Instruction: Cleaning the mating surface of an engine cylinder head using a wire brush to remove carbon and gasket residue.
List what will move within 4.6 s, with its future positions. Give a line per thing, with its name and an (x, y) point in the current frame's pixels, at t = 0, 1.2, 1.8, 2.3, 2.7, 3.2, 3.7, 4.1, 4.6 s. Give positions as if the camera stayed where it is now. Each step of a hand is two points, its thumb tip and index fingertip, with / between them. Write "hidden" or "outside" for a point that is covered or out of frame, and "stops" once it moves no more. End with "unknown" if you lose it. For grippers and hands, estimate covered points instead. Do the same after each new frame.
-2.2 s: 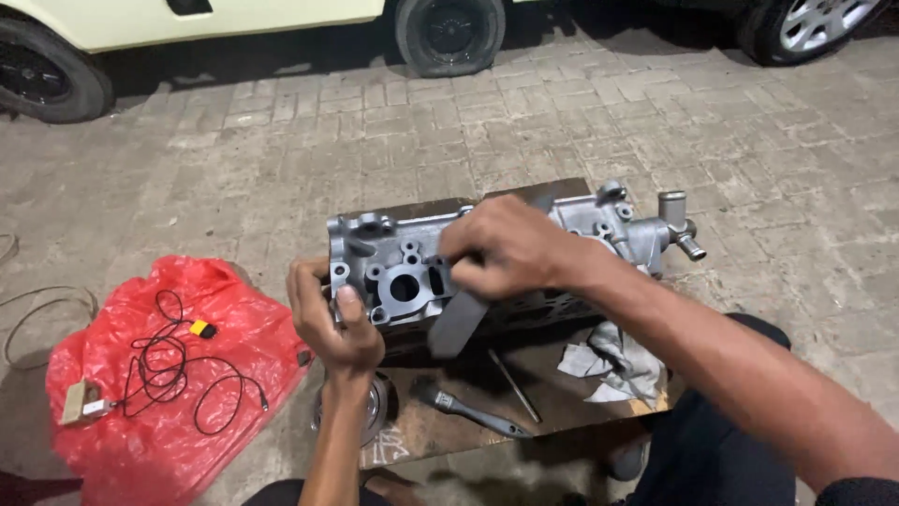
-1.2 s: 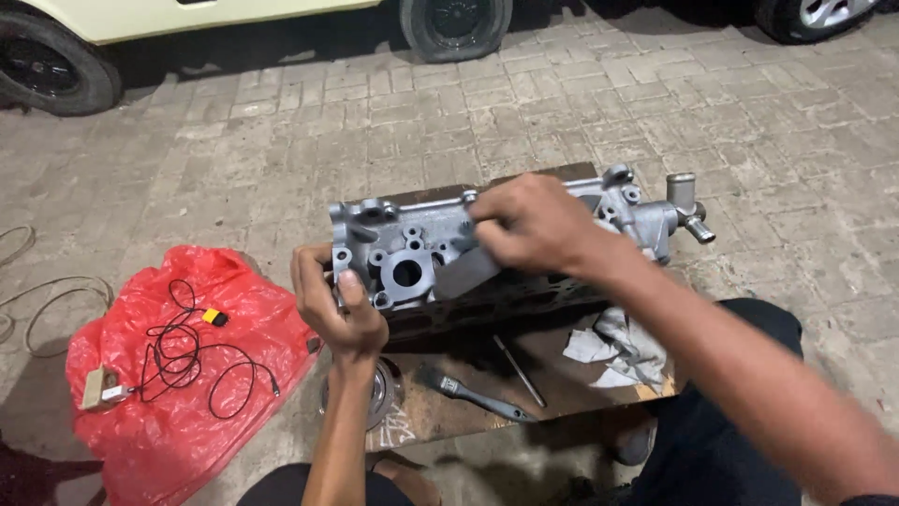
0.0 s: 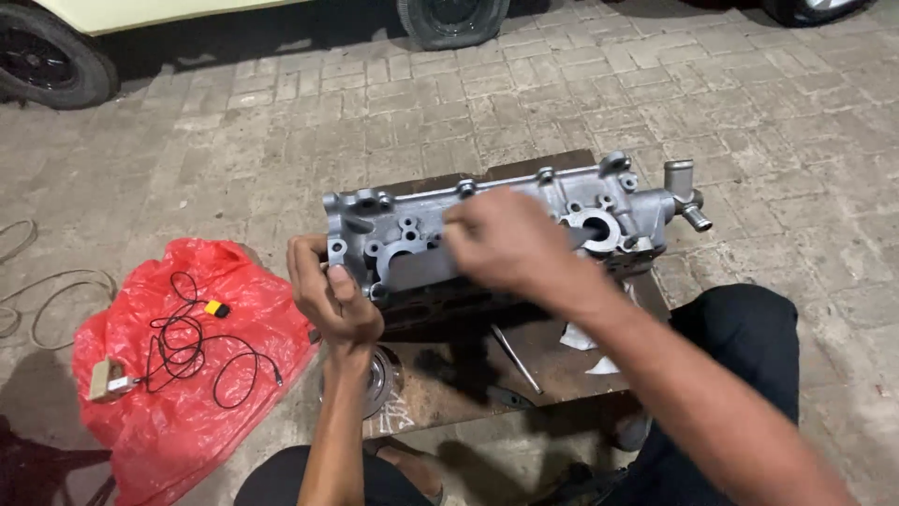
dark-handled wire brush: (485, 254) (489, 246) (570, 229) (530, 248) (524, 248) (473, 263) (504, 255) (501, 254) (565, 232)
right hand: (460, 236)/(464, 250) (463, 228)/(466, 249) (543, 211)/(550, 232) (502, 231)/(502, 245) (489, 232)/(484, 244) (442, 238)/(445, 250) (479, 232)/(475, 243) (468, 234)/(465, 247) (513, 215)/(542, 221)

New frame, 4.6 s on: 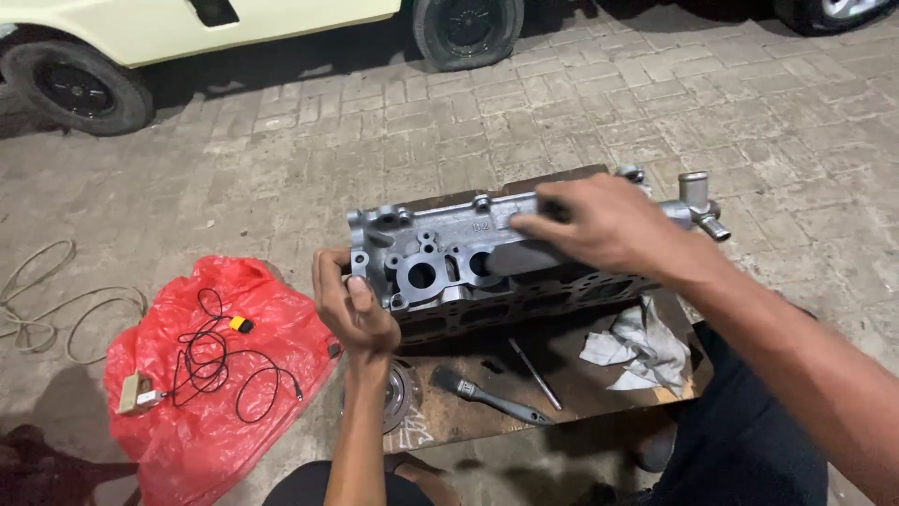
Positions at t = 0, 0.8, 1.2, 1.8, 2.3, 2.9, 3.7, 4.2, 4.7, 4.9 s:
dark-handled wire brush: (579, 246) (584, 263) (561, 245) (576, 236) (589, 249) (557, 249) (537, 265) (563, 254) (527, 255) (556, 252)
left hand: (359, 274)/(365, 266) (364, 275)/(368, 262) (363, 274)/(366, 262) (365, 274)/(367, 265) (363, 278)/(368, 264) (362, 275)/(366, 262) (330, 286)/(366, 263) stops
right hand: (527, 229)/(556, 235) (554, 271)/(570, 242) (524, 233)/(527, 227) (526, 247)/(545, 237) (540, 263)/(564, 242) (512, 254)/(543, 248) (490, 272)/(517, 264) (521, 251)/(548, 255) (468, 261)/(495, 232) (504, 256)/(523, 222)

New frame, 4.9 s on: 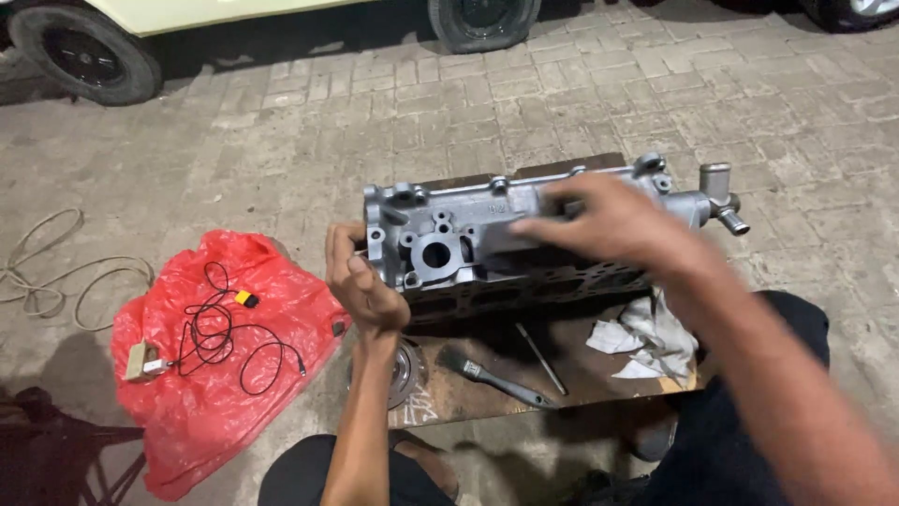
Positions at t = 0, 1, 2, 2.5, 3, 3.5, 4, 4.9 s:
dark-handled wire brush: (570, 236) (521, 254) (586, 233) (586, 251) (522, 256) (521, 250) (609, 229) (529, 231)
right hand: (518, 238)/(538, 205) (467, 265)/(505, 250) (536, 234)/(561, 231) (536, 260)/(570, 247) (470, 268)/(507, 255) (468, 259)/(501, 252) (556, 231)/(587, 228) (475, 241)/(508, 230)

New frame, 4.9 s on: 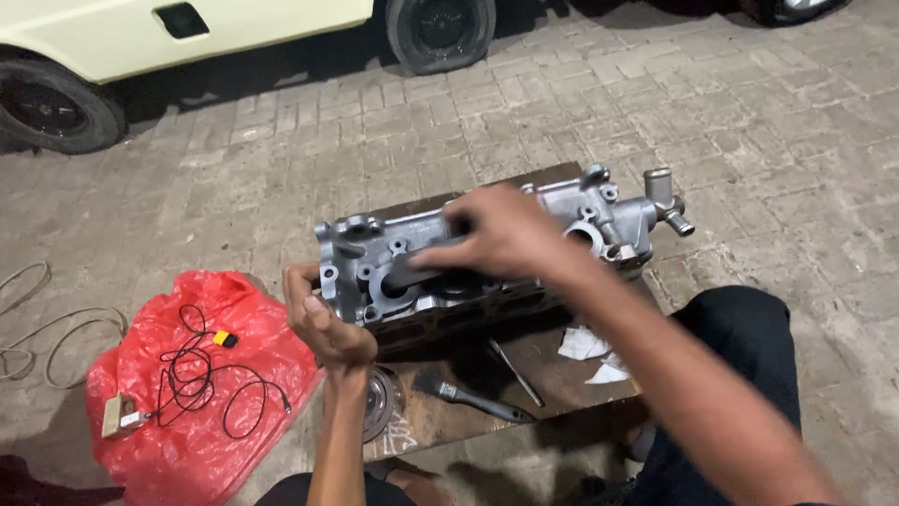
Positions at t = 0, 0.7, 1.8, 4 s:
dark-handled wire brush: (478, 253) (535, 221) (478, 247) (586, 335)
left hand: (308, 292)/(337, 277) (300, 290)/(334, 277) (306, 293)/(338, 281) (324, 304)/(332, 276)
right hand: (425, 268)/(459, 253) (485, 225)/(519, 228) (435, 257)/(471, 251) (596, 390)/(596, 322)

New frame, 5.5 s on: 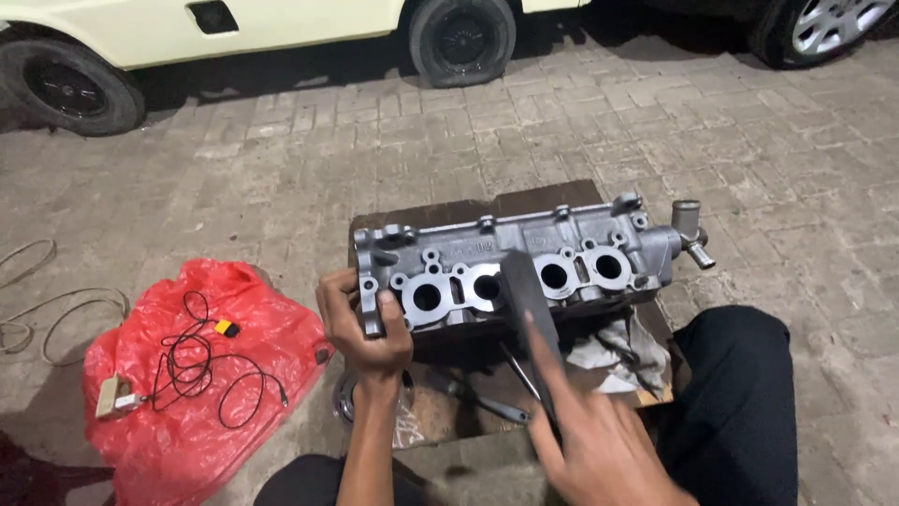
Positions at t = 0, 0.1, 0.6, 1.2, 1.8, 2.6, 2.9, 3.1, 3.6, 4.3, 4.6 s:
dark-handled wire brush: (535, 337) (525, 274) (512, 293) (524, 311) (530, 310) (470, 326) (464, 284) (490, 358) (535, 400) (545, 450) (550, 446)
right hand: (539, 397)/(539, 298) (526, 351)/(526, 260) (514, 354)/(522, 262) (522, 372)/(528, 284) (529, 385)/(540, 291) (476, 401)/(481, 302) (471, 355)/(479, 266) (492, 418)/(496, 322) (554, 476)/(547, 391) (565, 484)/(555, 443) (563, 470)/(549, 439)

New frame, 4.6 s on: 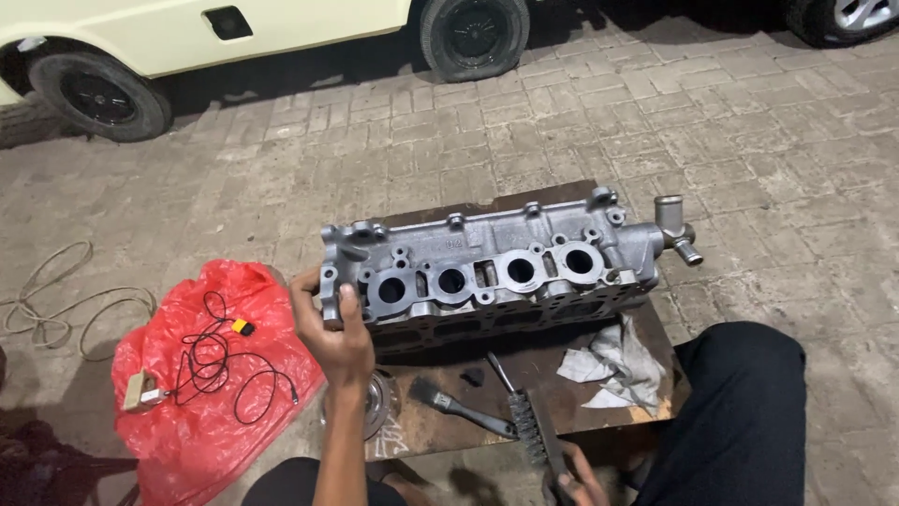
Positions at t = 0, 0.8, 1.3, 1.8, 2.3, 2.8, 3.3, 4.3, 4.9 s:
dark-handled wire brush: (549, 453) (512, 307) (486, 284) (488, 293) (508, 340) (513, 338) (570, 397) (543, 272) (559, 241)
left hand: (347, 291)/(333, 276) (361, 304)/(334, 269) (347, 295)/(337, 282) (342, 290)/(334, 288) (345, 290)/(337, 291) (343, 293)/(337, 294) (351, 291)/(342, 287) (352, 284)/(344, 289) (351, 282)/(341, 285)
right hand: (562, 477)/(549, 445) (537, 360)/(512, 298) (503, 332)/(477, 258) (513, 350)/(487, 274) (518, 391)/(494, 302) (527, 390)/(506, 308) (598, 438)/(584, 373) (524, 251)/(522, 238) (547, 227)/(558, 236)

